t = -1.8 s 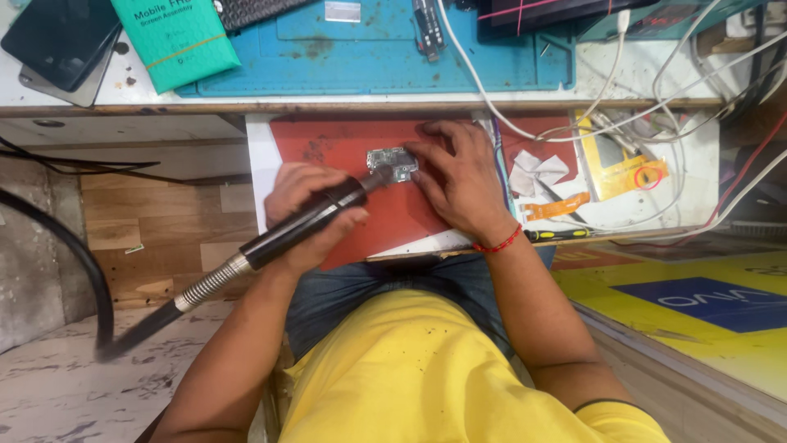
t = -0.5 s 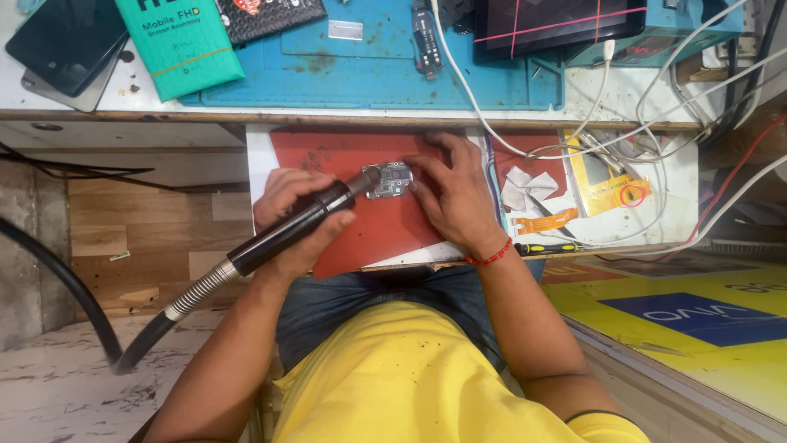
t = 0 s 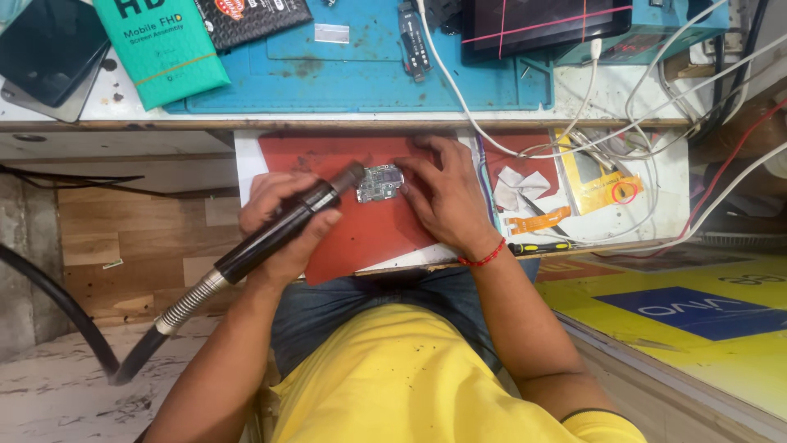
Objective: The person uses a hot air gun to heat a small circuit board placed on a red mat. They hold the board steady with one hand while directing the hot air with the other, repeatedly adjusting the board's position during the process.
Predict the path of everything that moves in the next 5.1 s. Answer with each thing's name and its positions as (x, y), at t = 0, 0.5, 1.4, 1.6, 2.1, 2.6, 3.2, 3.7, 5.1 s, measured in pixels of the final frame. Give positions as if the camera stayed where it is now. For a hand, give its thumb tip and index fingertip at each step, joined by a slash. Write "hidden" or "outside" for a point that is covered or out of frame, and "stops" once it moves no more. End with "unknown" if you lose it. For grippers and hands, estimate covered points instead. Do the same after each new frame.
black hot air gun: (280, 229) (282, 226) (296, 229) (300, 232) (303, 235) (300, 237) (289, 228) stops

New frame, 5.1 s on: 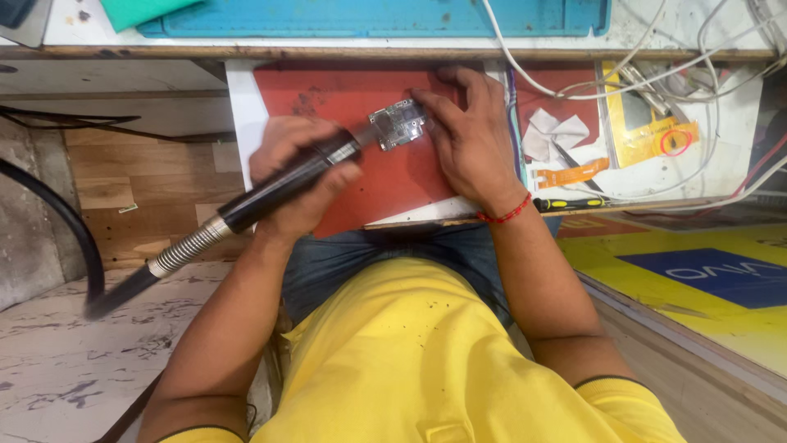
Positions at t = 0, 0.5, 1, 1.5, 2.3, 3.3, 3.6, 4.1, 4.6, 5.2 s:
black hot air gun: (294, 178) (291, 175) (286, 172) (295, 175) (315, 194) (309, 190) (290, 179) (294, 177) (296, 178) (307, 190)
small circuit board: (398, 124) (397, 129) (403, 118) (394, 137) (392, 124) (397, 114) (402, 108) (396, 130) (395, 129) (392, 122)
left hand: (355, 171)/(333, 131) (361, 169)/(330, 126) (356, 172)/(329, 133) (365, 172)/(334, 134) (370, 190)/(342, 147) (368, 183)/(342, 144) (352, 165)/(318, 128) (363, 168)/(333, 127) (368, 179)/(341, 139) (370, 185)/(340, 142)
right hand: (430, 121)/(416, 91) (422, 134)/(418, 101) (429, 125)/(425, 88) (421, 141)/(412, 104) (422, 130)/(417, 97) (428, 129)/(420, 91) (430, 124)/(425, 87) (424, 136)/(415, 103) (422, 139)/(416, 104) (423, 130)/(418, 96)

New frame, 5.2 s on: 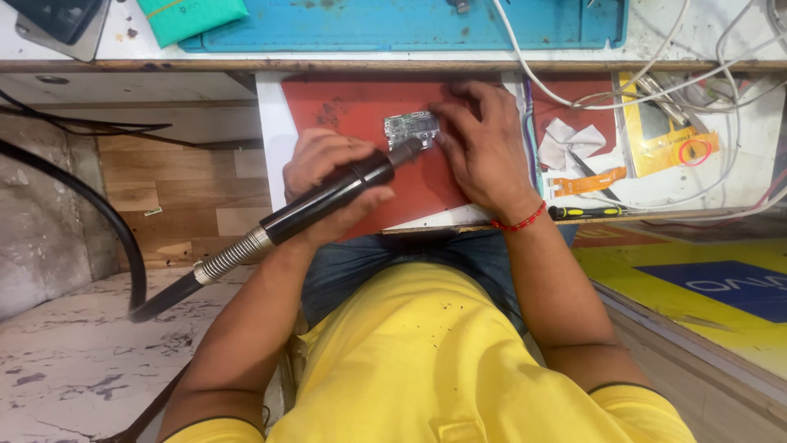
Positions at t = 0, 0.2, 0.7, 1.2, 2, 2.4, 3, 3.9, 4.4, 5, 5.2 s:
black hot air gun: (331, 194) (325, 193) (329, 194) (332, 196) (327, 196) (330, 185) (317, 177) (331, 194) (324, 184) (321, 188) (308, 175)
left hand: (390, 190)/(362, 149) (385, 186)/(357, 144) (389, 186)/(364, 146) (395, 191)/(370, 153) (394, 175)/(365, 144) (390, 190)/(365, 144) (385, 173)/(358, 131) (393, 188)/(365, 146) (386, 173)/(358, 135) (390, 182)/(362, 144) (378, 169)/(350, 131)

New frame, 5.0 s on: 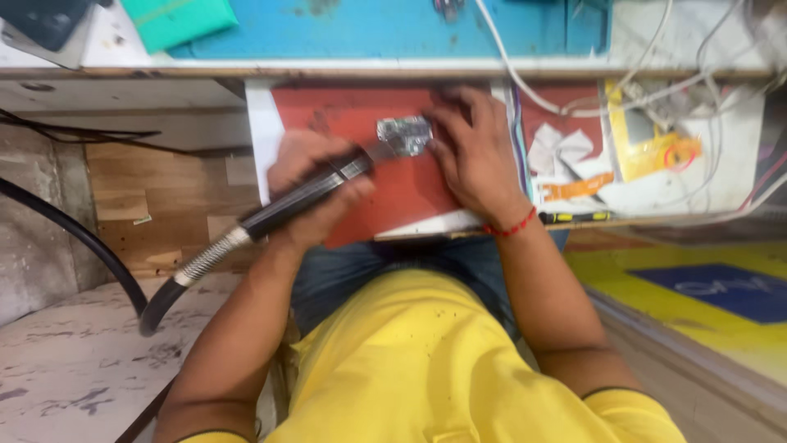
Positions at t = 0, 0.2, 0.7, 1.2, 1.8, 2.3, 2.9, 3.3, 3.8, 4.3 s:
black hot air gun: (311, 192) (298, 179) (303, 179) (310, 183) (319, 181) (314, 184) (300, 183) (300, 181) (316, 172) (313, 179)
left hand: (379, 185)/(352, 148) (367, 173)/(339, 136) (374, 180)/(348, 142) (379, 180)/(351, 141) (378, 171)/(348, 132) (371, 176)/(344, 137) (360, 170)/(336, 137) (368, 170)/(348, 135) (379, 175)/(352, 144) (377, 177)/(345, 141)

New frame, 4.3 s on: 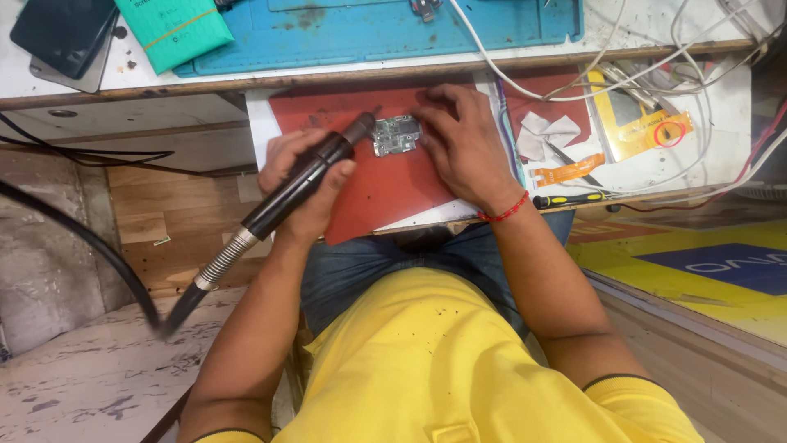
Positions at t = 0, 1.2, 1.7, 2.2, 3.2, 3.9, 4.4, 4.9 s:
black hot air gun: (301, 183) (301, 183) (296, 182) (303, 187) (309, 187) (307, 188) (303, 214) (310, 210)
left hand: (364, 176)/(331, 144) (366, 179)/(338, 147) (364, 176)/(337, 143) (366, 175)/(340, 143) (366, 179)/(340, 149) (364, 173)/(337, 143) (357, 200)/(328, 165) (364, 198)/(335, 161)

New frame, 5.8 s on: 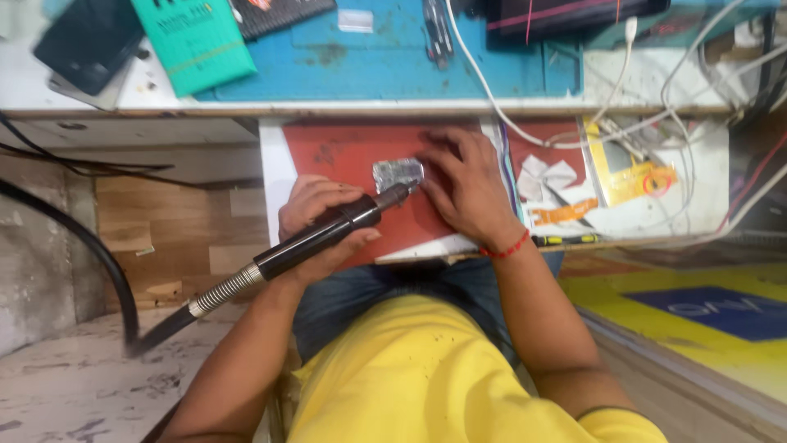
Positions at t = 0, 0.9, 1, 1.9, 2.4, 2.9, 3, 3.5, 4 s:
black hot air gun: (322, 235) (308, 222) (325, 236) (314, 226) (316, 226) (345, 248) (342, 248) (291, 159) outside
left hand: (375, 233)/(351, 195) (367, 214)/(342, 181) (378, 227)/(352, 192) (372, 214)/(343, 180) (371, 215)/(343, 183) (393, 240)/(354, 200) (386, 251)/(336, 199) (222, 201)/(237, 179) outside
right hand: (427, 184)/(422, 156) (424, 184)/(413, 157) (425, 181)/(415, 153) (423, 183)/(415, 158) (428, 176)/(426, 149) (377, 233)/(357, 192) (375, 229)/(353, 195) (412, 211)/(428, 168) (410, 214)/(415, 181)

